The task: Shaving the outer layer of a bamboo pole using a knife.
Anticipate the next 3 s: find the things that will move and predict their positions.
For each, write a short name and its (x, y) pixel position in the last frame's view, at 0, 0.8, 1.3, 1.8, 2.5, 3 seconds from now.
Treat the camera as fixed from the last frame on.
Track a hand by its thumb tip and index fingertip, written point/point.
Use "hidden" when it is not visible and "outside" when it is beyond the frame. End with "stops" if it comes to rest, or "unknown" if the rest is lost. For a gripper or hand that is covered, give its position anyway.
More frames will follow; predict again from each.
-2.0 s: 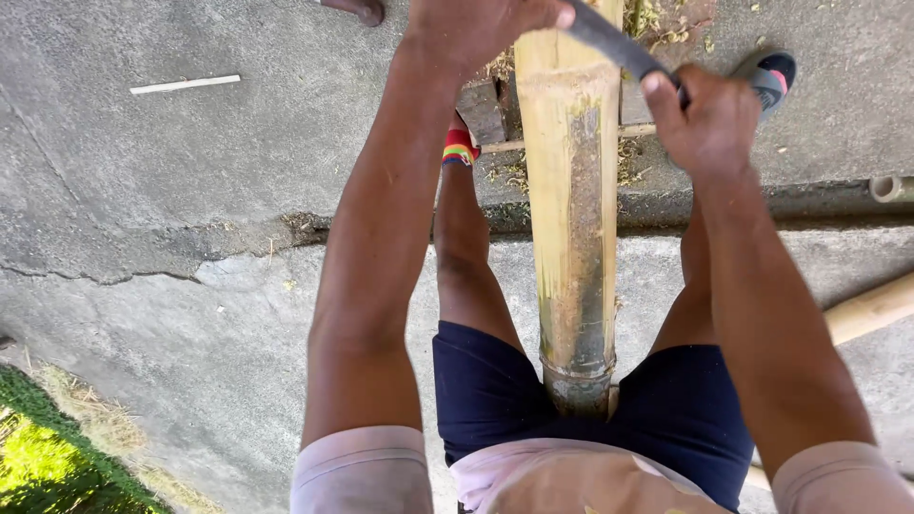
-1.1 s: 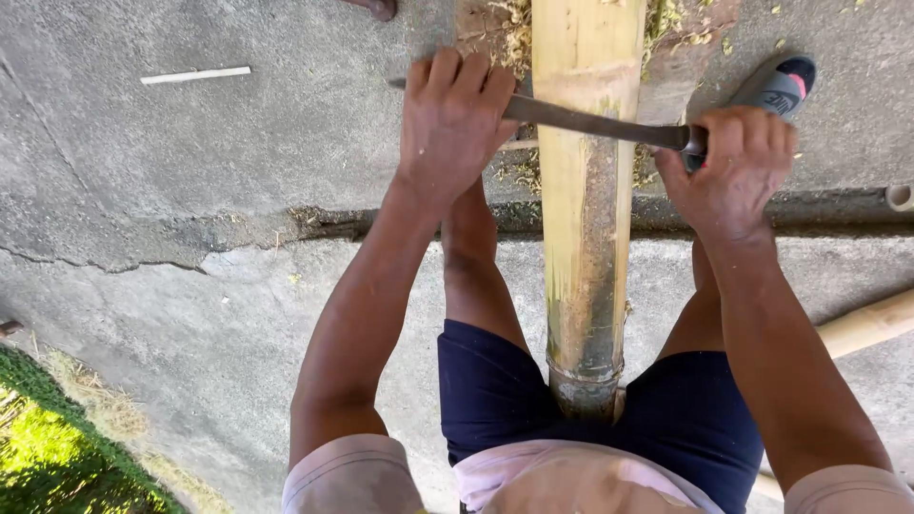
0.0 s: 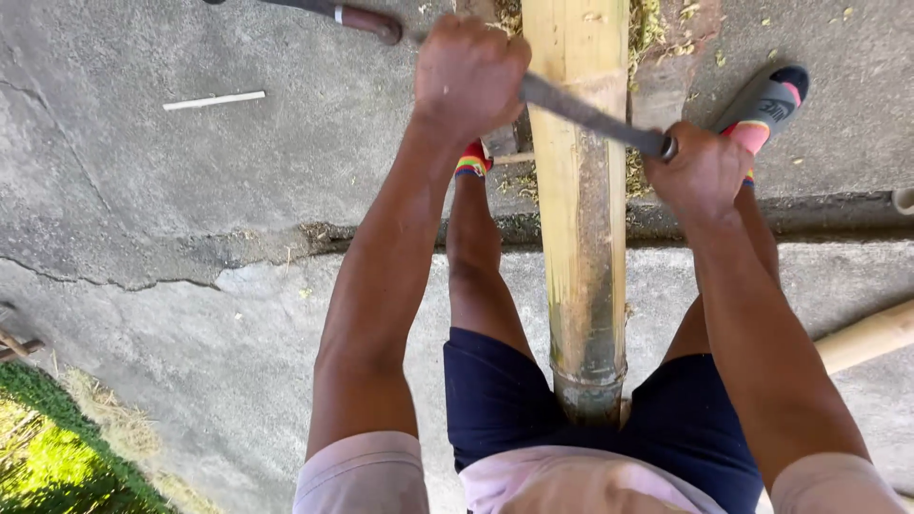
long machete knife with dark handle: (588, 117) (595, 97) (597, 100) (602, 98) (590, 101) (592, 91)
left hand: (506, 83)/(502, 65) (533, 32)/(533, 30) (543, 22)/(542, 27) (543, 21)/(546, 32) (534, 29)/(536, 32) unknown
right hand: (650, 133)/(673, 149) (637, 137)/(648, 155) (634, 141)/(640, 159) (637, 142)/(642, 167) (621, 146)/(634, 157) (623, 137)/(630, 162)

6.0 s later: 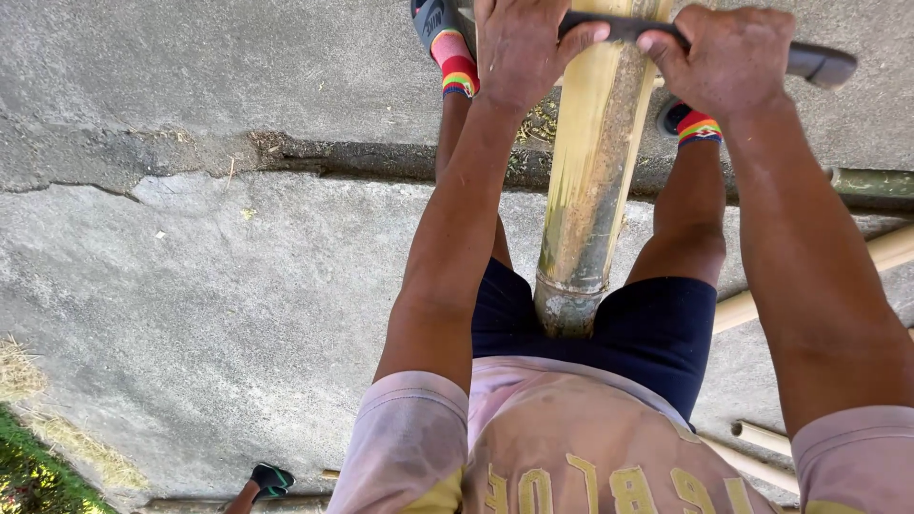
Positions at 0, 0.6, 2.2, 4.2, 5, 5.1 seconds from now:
long machete knife with dark handle: (654, 33) (636, 125) (664, 42) (648, 47) (634, 108) (631, 120)
left hand: (608, 32)/outside (599, 125)/(558, 108) (620, 39)/(587, 14) (605, 57)/(560, 35) (595, 109)/(551, 91) (594, 119)/(550, 101)
right hand: (653, 51)/(695, 64) (627, 131)/(669, 144) (661, 57)/(719, 70) (641, 65)/(681, 77) (621, 114)/(665, 133) (618, 128)/(666, 144)

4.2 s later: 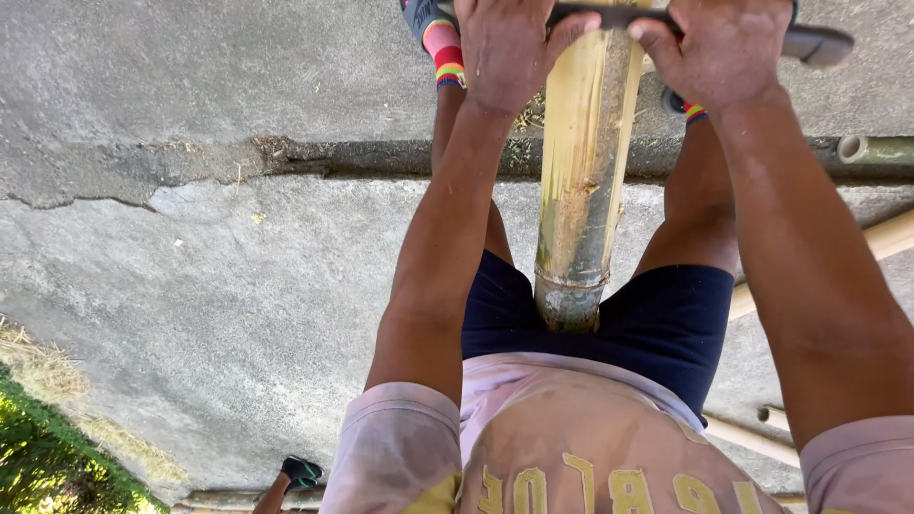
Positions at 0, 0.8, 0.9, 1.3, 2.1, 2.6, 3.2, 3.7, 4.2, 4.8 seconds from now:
long machete knife with dark handle: (643, 19) (631, 85) (629, 98) (624, 134) (651, 41) (651, 26) (652, 7) (627, 168) outside (631, 171)
left hand: (596, 33)/(548, 13) (588, 89)/(543, 73) (588, 99)/(542, 84) (588, 137)/(544, 128) (593, 45)/(548, 34) unknown
right hand: (637, 39)/(681, 47) (618, 92)/(667, 108) (616, 108)/(669, 121) (611, 141)/(661, 152) (635, 53)/(685, 73) unknown

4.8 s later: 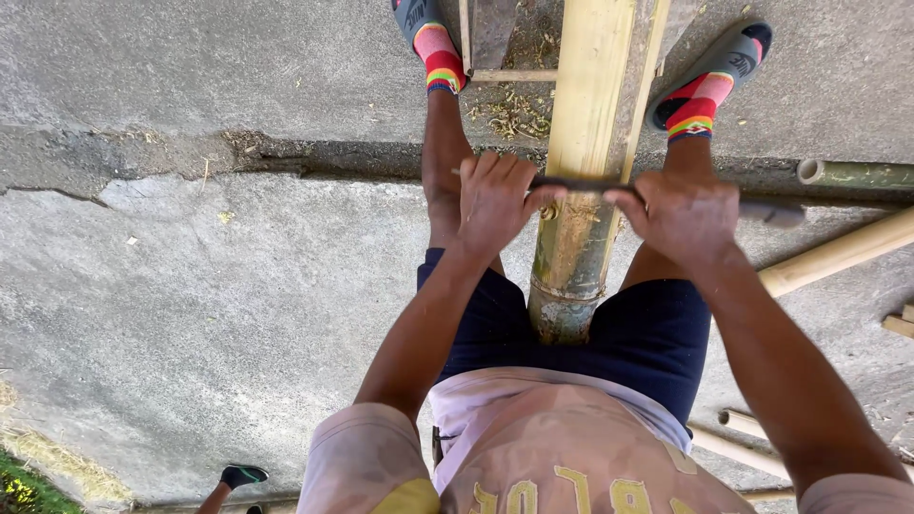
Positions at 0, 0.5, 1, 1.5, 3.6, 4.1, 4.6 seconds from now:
long machete knife with dark handle: (626, 190) (650, 86) (652, 129) (681, 20) (677, 17) (621, 203) (662, 49)
left hand: (566, 189)/(526, 180) (581, 97)/(537, 81) (584, 135)/(542, 125) (613, 42)/(575, 5) unknown
right hand: (606, 191)/(656, 205) (636, 100)/(686, 123) (632, 141)/(689, 159) (683, 45)/(723, 63) (672, 30)/(700, 37) (607, 206)/(651, 221) (663, 70)/(700, 84)

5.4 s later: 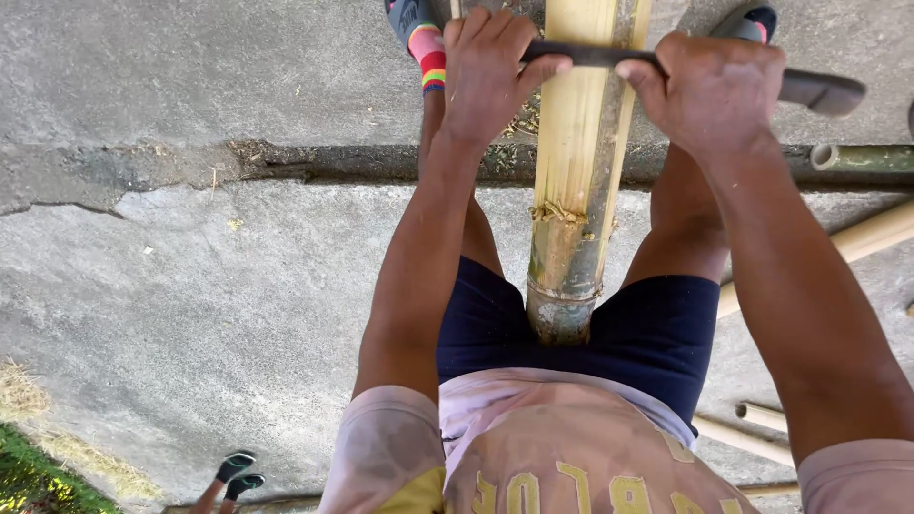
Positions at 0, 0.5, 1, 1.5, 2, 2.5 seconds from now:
long machete knife with dark handle: (646, 60) (618, 221) (643, 146) (663, 121) (649, 156) (642, 171)
left hand: (573, 74)/(528, 58) (562, 220)/(526, 209) (565, 156)/(528, 143) (568, 135)/(537, 130) (555, 171)/(526, 166) (553, 179)/(529, 175)
right hand: (630, 79)/(682, 107) (602, 223)/(651, 236) (615, 150)/(668, 163) (607, 135)/(665, 146) (585, 166)/(638, 177) (576, 179)/(623, 188)

